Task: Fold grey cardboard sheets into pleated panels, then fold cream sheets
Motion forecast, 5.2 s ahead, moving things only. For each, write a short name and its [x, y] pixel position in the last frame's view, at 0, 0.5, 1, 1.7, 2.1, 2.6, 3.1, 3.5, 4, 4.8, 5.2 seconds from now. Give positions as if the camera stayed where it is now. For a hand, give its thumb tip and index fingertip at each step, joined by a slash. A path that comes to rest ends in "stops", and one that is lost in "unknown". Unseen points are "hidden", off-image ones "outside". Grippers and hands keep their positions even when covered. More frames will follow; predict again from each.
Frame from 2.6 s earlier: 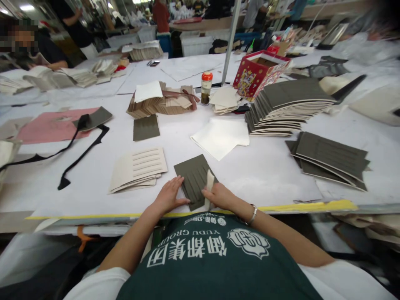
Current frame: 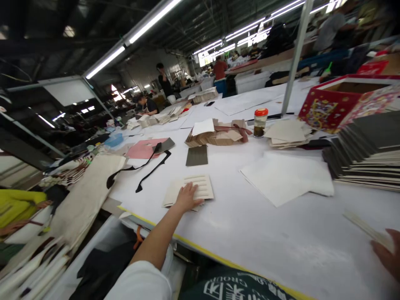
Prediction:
cream ribbed panel: [189, 189] [185, 186] [247, 218] [251, 221] [251, 221] [251, 221] [251, 221] hidden hidden hidden hidden
grey sheet with white backing: [279, 178] [279, 178] [276, 174] [273, 168] [280, 162] [276, 167] [379, 193] [277, 232] [251, 213] stops
left hand: [203, 201]/[197, 186] [194, 186]/[195, 178] [262, 251]/[265, 234] [256, 187]/[255, 185] [263, 184]/[256, 180] [264, 186]/[255, 176] [260, 179]/[248, 167] [248, 218]/[254, 216] [235, 212]/[231, 198] [238, 215]/[232, 207] [239, 215]/[234, 208]

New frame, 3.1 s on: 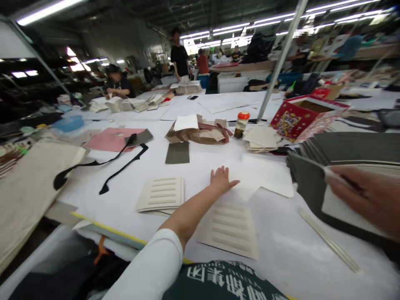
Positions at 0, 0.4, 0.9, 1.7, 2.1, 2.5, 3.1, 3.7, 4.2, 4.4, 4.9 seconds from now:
grey sheet with white backing: [334, 203] [257, 241] [232, 220] [229, 218] [231, 218] [231, 217] [231, 218] [228, 221] [226, 223] [227, 230] [229, 222]
left hand: [237, 183]/[227, 169] [232, 229]/[235, 224] [217, 221]/[212, 204] [217, 221]/[211, 211] [218, 220]/[213, 212] [219, 220]/[213, 212] [218, 220]/[213, 211] [215, 220]/[214, 215] [212, 231]/[214, 221] [211, 232]/[212, 222] [213, 230]/[211, 219]
right hand: [321, 185]/[314, 176] [260, 209]/[248, 207] [251, 232]/[247, 234] [256, 242]/[263, 252] [261, 244]/[261, 250] [260, 243]/[261, 249] [258, 242]/[259, 248] [254, 242]/[254, 243] [253, 242]/[254, 249] [253, 243]/[255, 250] [255, 246]/[261, 254]

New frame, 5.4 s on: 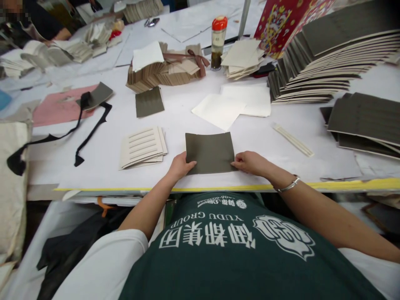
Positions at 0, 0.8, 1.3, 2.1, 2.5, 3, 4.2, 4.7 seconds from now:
left hand: [194, 162]/[192, 155] [187, 171]/[184, 161] [185, 167]/[183, 152] [229, 173]/[234, 166] [230, 170]/[230, 167] [234, 163]/[229, 164] [231, 164]/[231, 159] [201, 177]/[207, 171]
right hand: [233, 164]/[239, 168] [230, 165]/[236, 170] [232, 162]/[236, 166] [234, 159]/[237, 164] [232, 152]/[235, 155] [231, 143]/[232, 145] [231, 123]/[234, 128] [227, 174]/[221, 171]

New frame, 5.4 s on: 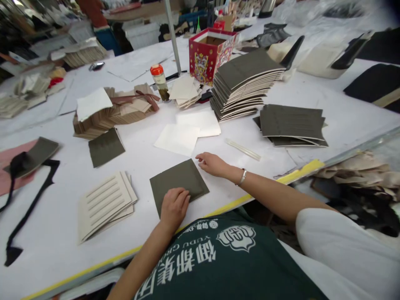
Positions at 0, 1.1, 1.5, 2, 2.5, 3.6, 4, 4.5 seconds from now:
left hand: [187, 197]/[188, 193] [203, 191]/[201, 181] [203, 191]/[201, 181] [197, 198]/[196, 187] [184, 211]/[187, 202] [182, 191]/[178, 191] [180, 187]/[178, 184] [170, 180]/[169, 181]
right hand: [201, 164]/[196, 159] [192, 163]/[192, 163] [196, 163]/[191, 161] [195, 161]/[190, 156] [193, 204]/[186, 202] [191, 188]/[190, 185] [189, 181]/[189, 180] [189, 173]/[190, 173]

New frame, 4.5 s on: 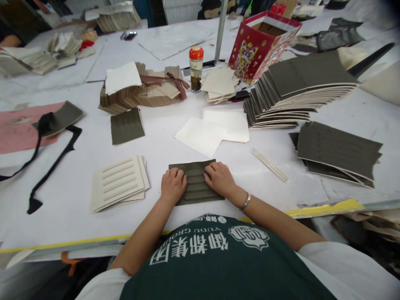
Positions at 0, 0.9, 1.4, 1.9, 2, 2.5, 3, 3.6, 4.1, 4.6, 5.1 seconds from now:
flat cream creasing tool: [271, 166] [271, 166] [271, 166] [271, 166] [271, 166] [271, 166] [261, 152] [253, 157] [233, 193] [209, 181] [186, 170]
left hand: [185, 176]/[183, 176] [185, 174]/[184, 164] [196, 175]/[199, 165] [216, 178]/[217, 170] [217, 179]/[218, 170] [217, 179]/[218, 170] [218, 179]/[217, 170] [208, 183]/[205, 166] [203, 199]/[198, 180] [203, 199]/[197, 180] [185, 204]/[177, 179]
right hand: [205, 174]/[207, 173] [217, 171]/[209, 162] [220, 170]/[217, 162] [216, 164]/[212, 158] [216, 161]/[211, 158] [217, 161]/[215, 162] [260, 160]/[256, 154] [249, 141]/[248, 152] [223, 179]/[223, 189] unknown

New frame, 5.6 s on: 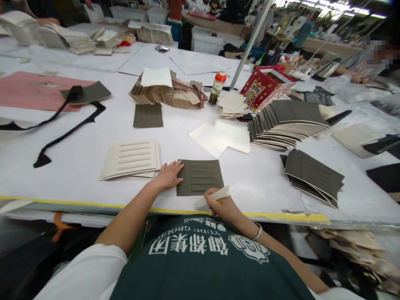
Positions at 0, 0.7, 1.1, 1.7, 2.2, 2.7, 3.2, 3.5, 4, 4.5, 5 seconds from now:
flat cream creasing tool: [214, 197] [241, 175] [225, 169] [215, 172] [208, 157] [201, 155] [201, 166] [196, 152] [190, 161] [185, 156] [181, 157]
grey sheet with white backing: [200, 178] [196, 169] [195, 171] [194, 171] [195, 172] [195, 172] [193, 173] stops
left hand: [184, 178]/[184, 165] [202, 191]/[206, 178] [204, 191]/[204, 175] [199, 189]/[191, 170] unknown
right hand: [209, 196]/[208, 200] [229, 174]/[225, 172] [215, 170]/[213, 173] [209, 170]/[208, 175] [206, 162]/[205, 166] [201, 161]/[199, 165] [198, 165]/[197, 169] [194, 155]/[192, 158] [191, 165]/[190, 169] [188, 162]/[186, 166] [184, 163]/[183, 167]

